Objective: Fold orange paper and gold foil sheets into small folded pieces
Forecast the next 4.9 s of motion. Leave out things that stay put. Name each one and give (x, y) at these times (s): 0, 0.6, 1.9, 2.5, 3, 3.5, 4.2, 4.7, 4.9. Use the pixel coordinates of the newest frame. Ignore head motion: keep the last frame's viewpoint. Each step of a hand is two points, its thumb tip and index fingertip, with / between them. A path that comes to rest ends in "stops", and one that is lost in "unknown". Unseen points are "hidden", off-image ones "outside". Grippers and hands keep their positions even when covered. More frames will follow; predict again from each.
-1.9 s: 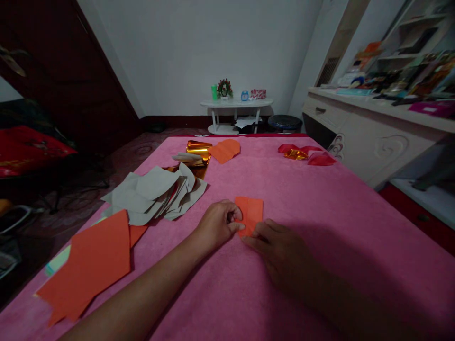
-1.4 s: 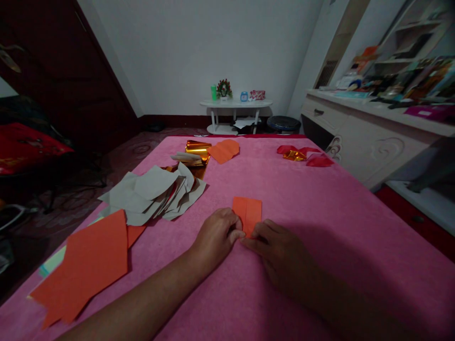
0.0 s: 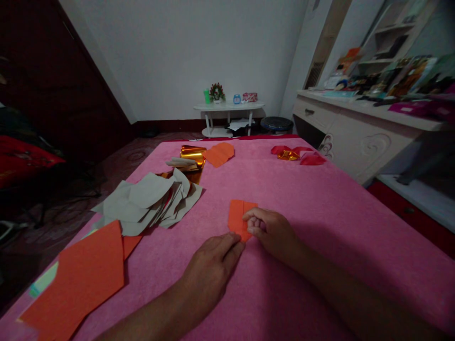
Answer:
small folded orange paper: (241, 219) (242, 218) (241, 218) (244, 218) (244, 218) (242, 218) (249, 230) (252, 228) (249, 236)
left hand: (233, 257)/(247, 242) (231, 258)/(247, 242) (236, 257)/(249, 242) (235, 257)/(249, 242) (238, 258)/(250, 244) (241, 255)/(251, 245) (238, 260)/(251, 252) (235, 225)/(234, 230) (231, 223)/(224, 229)
right hand: (255, 226)/(244, 223) (252, 232)/(259, 241) (255, 230)/(255, 235) (259, 229)/(255, 232) (262, 247)/(252, 249) (252, 237)/(247, 242) (237, 225)/(237, 224) (239, 208)/(243, 216) (240, 209)/(245, 216)

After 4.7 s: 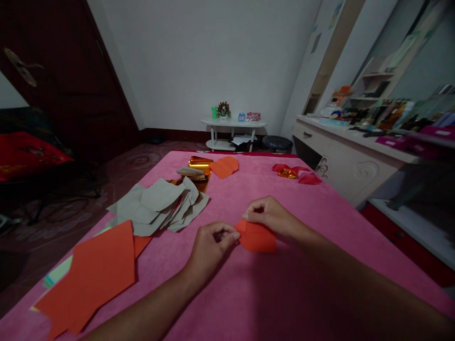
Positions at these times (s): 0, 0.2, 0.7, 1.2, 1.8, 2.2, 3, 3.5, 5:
small folded orange paper: (255, 236) (254, 242) (257, 265) (231, 263) (236, 262) (236, 259) (234, 253) stops
left hand: (241, 233)/(239, 237) (238, 229)/(231, 235) (241, 236)/(240, 238) (245, 233)/(242, 235) (246, 243)/(255, 234) (227, 293)/(237, 264) (225, 279)/(229, 279) (225, 279)/(228, 284) (222, 290)/(234, 280)
right hand: (245, 217)/(247, 225) (246, 217)/(250, 224) (252, 235)/(255, 243) (262, 243)/(256, 237) (259, 266)/(247, 261) (250, 274)/(244, 265) (242, 271)/(239, 278) (242, 270)/(244, 276) (241, 267)/(239, 274)

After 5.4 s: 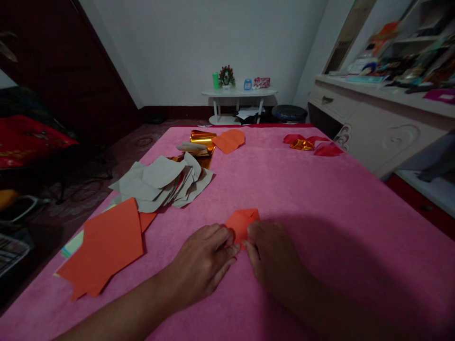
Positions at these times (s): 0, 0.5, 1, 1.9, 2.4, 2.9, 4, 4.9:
left hand: (235, 259)/(237, 257) (234, 259)/(243, 253) (229, 257)/(241, 255) (237, 263)/(247, 257) (241, 264)/(250, 257) (244, 250)/(253, 251) (246, 244)/(254, 241) (244, 239)/(241, 249)
right hand: (251, 240)/(250, 247) (264, 249)/(255, 255) (241, 246)/(237, 254) (267, 243)/(264, 252) (268, 247)/(266, 254) (272, 248)/(274, 258) (265, 245)/(271, 257) (265, 246)/(274, 258)

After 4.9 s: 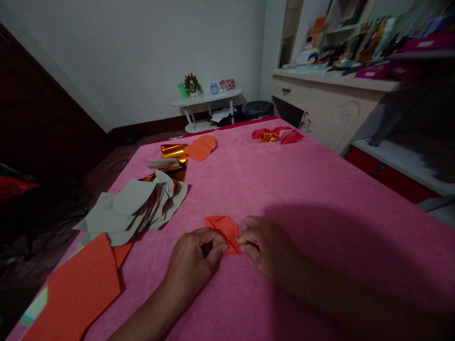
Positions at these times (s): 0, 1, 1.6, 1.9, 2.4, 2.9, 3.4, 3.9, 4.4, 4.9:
small folded orange paper: (225, 232) (225, 233) (225, 233) (226, 233) (225, 232) (224, 233) (224, 235) (219, 237) (213, 215) (214, 211)
left hand: (224, 244)/(222, 254) (223, 246)/(220, 256) (222, 243)/(223, 254) (222, 247)/(222, 256) (225, 246)/(228, 250) (224, 246)/(234, 243) (226, 246)/(220, 235) (227, 247)/(208, 213) (210, 226)/(190, 202) (210, 229)/(218, 235)
right hand: (246, 245)/(253, 255) (242, 250)/(246, 255) (242, 250)/(248, 256) (242, 250)/(248, 257) (241, 251)/(245, 255) (246, 249)/(254, 257) (240, 248)/(234, 230) (235, 239)/(235, 234) (216, 225)/(220, 223) (217, 222)/(223, 224)

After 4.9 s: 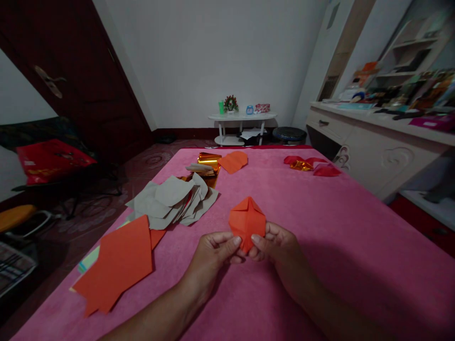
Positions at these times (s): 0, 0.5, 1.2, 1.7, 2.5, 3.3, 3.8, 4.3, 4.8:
small folded orange paper: (247, 224) (247, 223) (243, 228) (241, 228) (240, 234) (243, 235) (241, 235) stops
left hand: (243, 239)/(247, 247) (243, 238)/(246, 240) (245, 246)/(240, 235) (248, 248)/(244, 245) (242, 251)/(244, 245) (244, 255)/(250, 246) (244, 255)/(247, 243) (241, 256)/(244, 246) (240, 257)/(239, 248)
right hand: (252, 235)/(253, 239) (253, 232)/(254, 238) (249, 237)/(255, 245) (251, 238)/(260, 226) (252, 253)/(246, 258) (253, 254)/(249, 256) (252, 249)/(249, 249) (250, 248)/(247, 258) (255, 246)/(252, 252)

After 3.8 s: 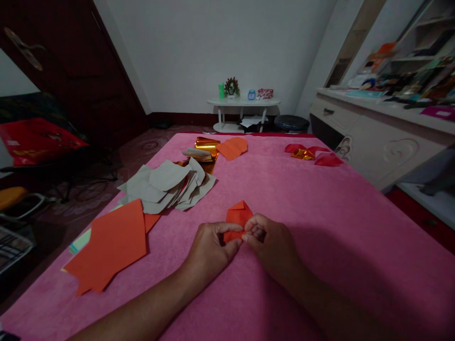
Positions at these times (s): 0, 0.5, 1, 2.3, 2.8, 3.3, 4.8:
left hand: (241, 240)/(243, 229) (238, 241)/(240, 232) (237, 242)/(236, 233) (233, 237)/(233, 241) (234, 234)/(232, 228) (232, 231)/(231, 233) (231, 230)/(228, 214)
right hand: (248, 235)/(246, 235) (247, 234)/(243, 243) (252, 232)/(248, 238) (242, 243)/(241, 241) (242, 243)/(242, 236) (243, 244)/(242, 237) (244, 246)/(232, 248)

